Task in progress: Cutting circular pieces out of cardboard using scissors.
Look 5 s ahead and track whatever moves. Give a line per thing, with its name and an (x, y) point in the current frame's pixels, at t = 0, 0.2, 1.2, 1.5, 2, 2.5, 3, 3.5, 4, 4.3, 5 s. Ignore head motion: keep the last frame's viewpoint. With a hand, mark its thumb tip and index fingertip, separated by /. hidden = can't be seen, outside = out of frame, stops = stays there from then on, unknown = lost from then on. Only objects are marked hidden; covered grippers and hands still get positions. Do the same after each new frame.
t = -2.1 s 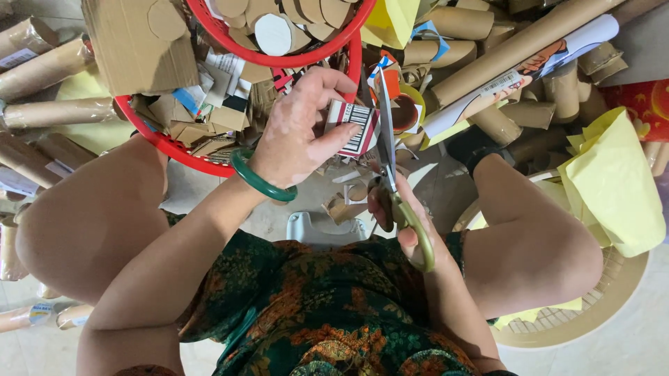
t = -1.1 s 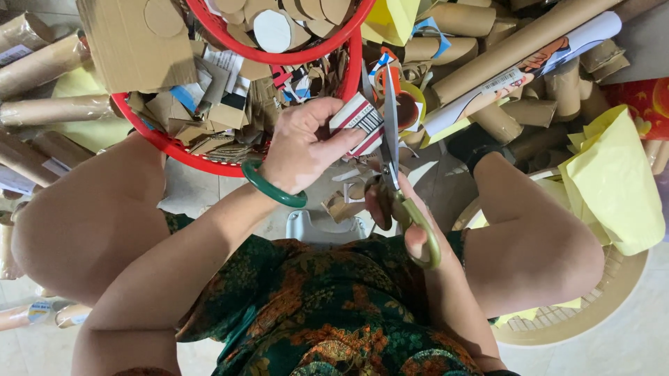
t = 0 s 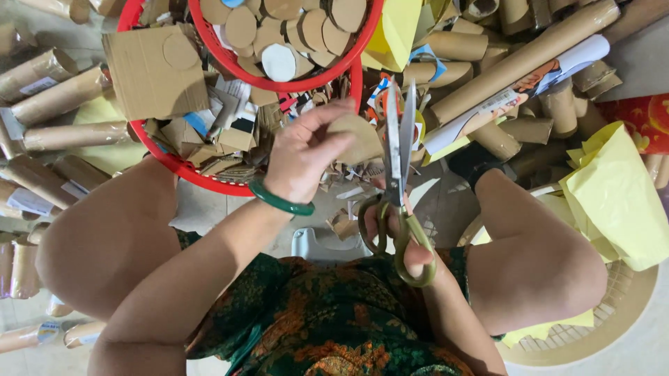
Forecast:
scissors with olive-green handles: (396, 193) (396, 188) (389, 188) (394, 193) (392, 194) (392, 201) (393, 191) (390, 186) (394, 191) (403, 174) (414, 178)
cardboard piece with barcode and red stripes: (355, 139) (341, 125) (358, 141) (357, 142) (356, 159) (345, 161) (351, 132) (357, 136) (358, 138) (346, 116) hidden
left hand: (347, 139)/(345, 112) (328, 121)/(322, 111) (348, 143)/(353, 127) (346, 139)/(353, 120) (347, 153)/(356, 143) (338, 151)/(343, 139) (337, 132)/(343, 112) (347, 145)/(354, 140) (348, 143)/(354, 131) (329, 124)/(336, 116) (296, 85)/(296, 75)
right hand: (430, 258)/(376, 180) (403, 233)/(375, 186) (406, 251)/(375, 174) (411, 249)/(379, 182) (419, 257)/(375, 184) (423, 265)/(380, 199) (437, 249)/(377, 172) (408, 252)/(379, 170) (414, 246)/(377, 183) (419, 229)/(388, 172) (419, 223)/(399, 159)

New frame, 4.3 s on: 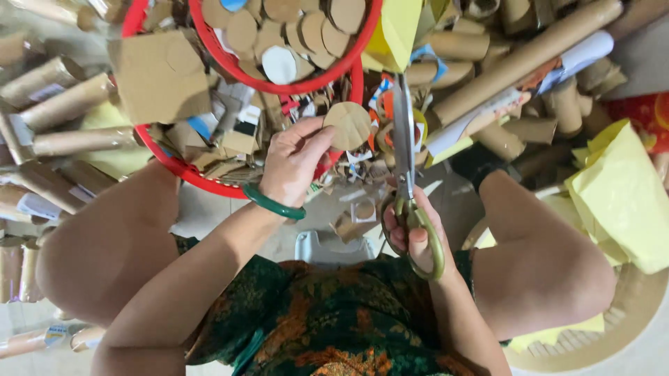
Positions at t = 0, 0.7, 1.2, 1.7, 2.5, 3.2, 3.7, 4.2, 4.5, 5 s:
scissors with olive-green handles: (406, 183) (416, 188) (425, 199) (407, 201) (391, 210) (390, 208) (392, 214) (393, 213) (413, 204) (388, 208)
cardboard piece with white patch and blue back: hidden hidden hidden (322, 115) (360, 160) (348, 165) (355, 165) (345, 152) (346, 156) (360, 157)
left hand: (330, 133)/(338, 125) (298, 94)/(298, 84) (299, 143)/(297, 140) (311, 113)/(309, 105) (360, 163)/(357, 147) (350, 167)/(351, 143) (361, 169)/(359, 143) (348, 155)/(336, 123) (349, 161)/(346, 140) (357, 161)/(354, 140)
right hand: (421, 240)/(390, 180) (421, 234)/(401, 168) (430, 227)/(410, 190) (408, 231)/(390, 192) (393, 265)/(389, 188) (407, 267)/(382, 202) (406, 280)/(388, 190) (408, 266)/(378, 209) (445, 271)/(398, 182) (405, 281)/(383, 189)

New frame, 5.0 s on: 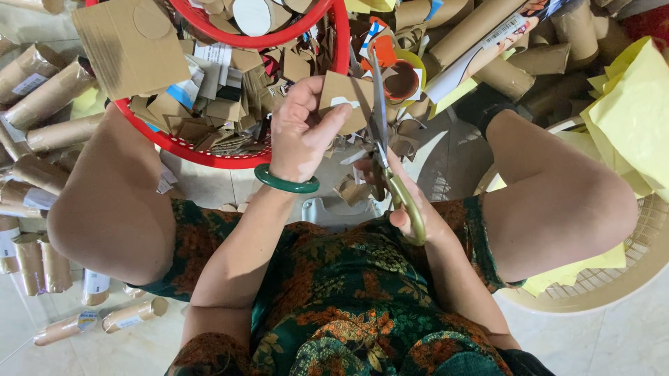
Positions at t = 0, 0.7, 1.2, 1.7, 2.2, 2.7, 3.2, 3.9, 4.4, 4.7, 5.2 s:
scissors with olive-green handles: (382, 155) (385, 156) (383, 159) (380, 157) (378, 154) (382, 159) (390, 159) (412, 146) (400, 140) (396, 146) (395, 147)
cardboard piece with white patch and blue back: (347, 103) (345, 110) (342, 109) (338, 116) (335, 113) (343, 125) (340, 109) (314, 77) (278, 36) (258, 13) (258, 13)
plain brown cardboard piece: (296, 66) (296, 66) (296, 66) (296, 66) (296, 66) (296, 66) (296, 66) (296, 66) (296, 66) (291, 71) (333, 78)
left hand: (345, 108)/(339, 85) (347, 114)/(345, 88) (341, 111)/(335, 86) (335, 112)/(329, 93) (343, 118)/(343, 99) (349, 127)/(351, 124) (332, 100)/(333, 95) (300, 68)/(302, 58) (279, 59)/(272, 51) (307, 90)/(303, 75) (333, 91)/(311, 63)
right hand: (402, 223)/(377, 138) (413, 222)/(378, 145) (408, 217)/(368, 155) (412, 210)/(365, 156) (422, 221)/(368, 145) (422, 216)/(371, 150) (421, 208)/(373, 160) (439, 184)/(393, 143) (413, 176)/(389, 136) (403, 180)/(385, 142) (405, 196)/(385, 134)

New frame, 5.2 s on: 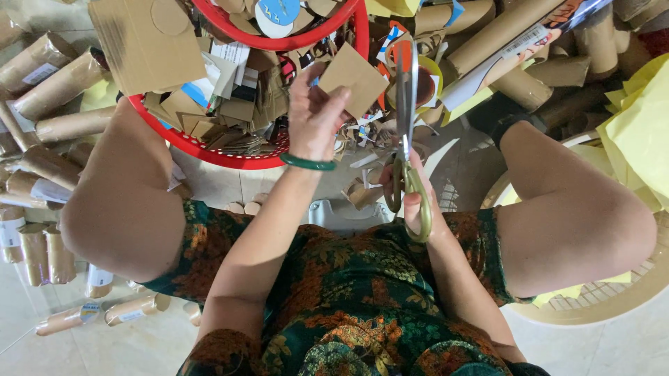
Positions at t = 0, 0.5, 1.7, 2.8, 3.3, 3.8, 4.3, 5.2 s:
scissors with olive-green handles: (406, 151) (404, 149) (496, 149) (397, 140) (404, 137) (397, 136) stops
plain brown cardboard piece: (352, 80) (370, 102) (514, 144) (358, 94) (373, 97) (363, 96) (352, 108) (361, 84)
left hand: (345, 94)/(324, 66) (360, 112)/(353, 92) (406, 76)/(406, 40) (356, 87)/(361, 56) (369, 89)/(371, 58) (363, 86)/(367, 67) (357, 95)/(357, 84) (374, 91)/(368, 68)
right hand: (415, 200)/(395, 138) (411, 213)/(401, 134) (547, 239)/(467, 117) (404, 189)/(386, 134) (419, 190)/(388, 137) (422, 193)/(384, 131) (418, 201)/(392, 130) (412, 188)/(384, 129)

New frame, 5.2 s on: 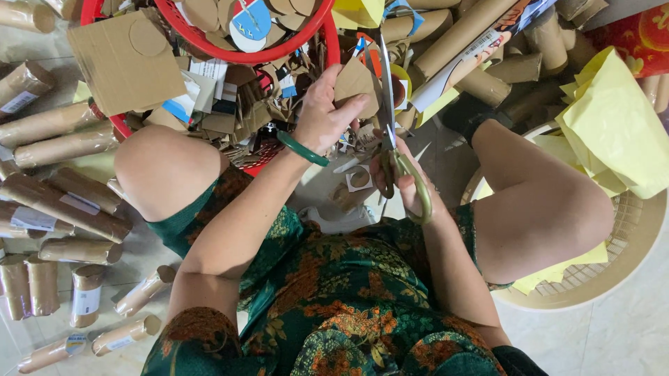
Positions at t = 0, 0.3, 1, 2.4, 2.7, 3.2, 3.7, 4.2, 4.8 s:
scissors with olive-green handles: (390, 136) (394, 136) (387, 137) (392, 143) (387, 141) (389, 141) (394, 138) (419, 124) (401, 129)
plain brown cardboard piece: (356, 88) (354, 77) (357, 84) (347, 95) (352, 109) (350, 101) (354, 103) (323, 47) hidden
left hand: (367, 97)/(359, 76) (360, 87)/(345, 64) (358, 90)/(364, 75) (351, 98)/(356, 78) (359, 110)/(364, 99) (351, 98)/(355, 88) (354, 100)/(350, 93) (301, 52)/(302, 41) (302, 123)/(313, 116)
right hand: (411, 182)/(378, 132) (407, 173)/(380, 140) (401, 198)/(389, 122) (415, 190)/(373, 145) (425, 185)/(368, 139) (416, 187)/(373, 141) (426, 180)/(375, 143) (437, 148)/(404, 127) (406, 153)/(389, 131)

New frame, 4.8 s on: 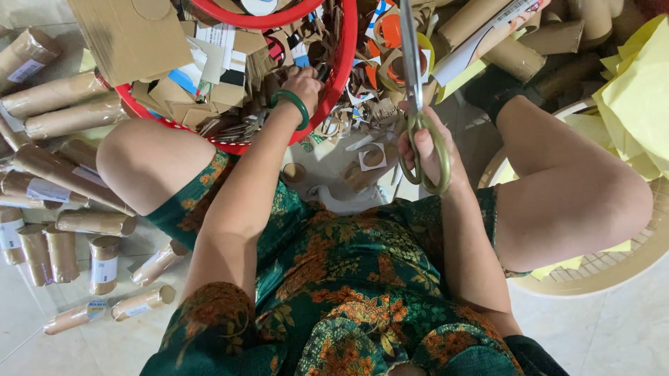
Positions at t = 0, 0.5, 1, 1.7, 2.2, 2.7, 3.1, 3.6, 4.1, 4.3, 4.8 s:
scissors with olive-green handles: (415, 104) (416, 103) (389, 117) (382, 119) (381, 121) (384, 118) (385, 116) (386, 114) (384, 117) (386, 115) (380, 121)
plain brown cardboard square: hidden (313, 59) (340, 64) (341, 68) (343, 79) (345, 75) (340, 66) (347, 74) (344, 80) (345, 76) (336, 63)
left hand: (309, 98)/(321, 90) (299, 55)/(300, 55) (339, 62)/(332, 48) (347, 67)/(343, 47) (350, 82)/(349, 58) (353, 77)/(346, 60) (346, 70)/(341, 46) (349, 75)/(346, 49) (349, 81)/(344, 62) (350, 74)/(350, 48) (339, 52)/(327, 29)
right hand: (419, 130)/(401, 106) (418, 129)/(403, 102) (404, 173)/(390, 103) (390, 162)/(372, 118) (404, 169)/(371, 121) (406, 172)/(379, 112) (407, 166)/(374, 119) (419, 164)/(370, 118) (418, 174)/(380, 117) (426, 163)/(370, 116) (398, 161)/(367, 127)

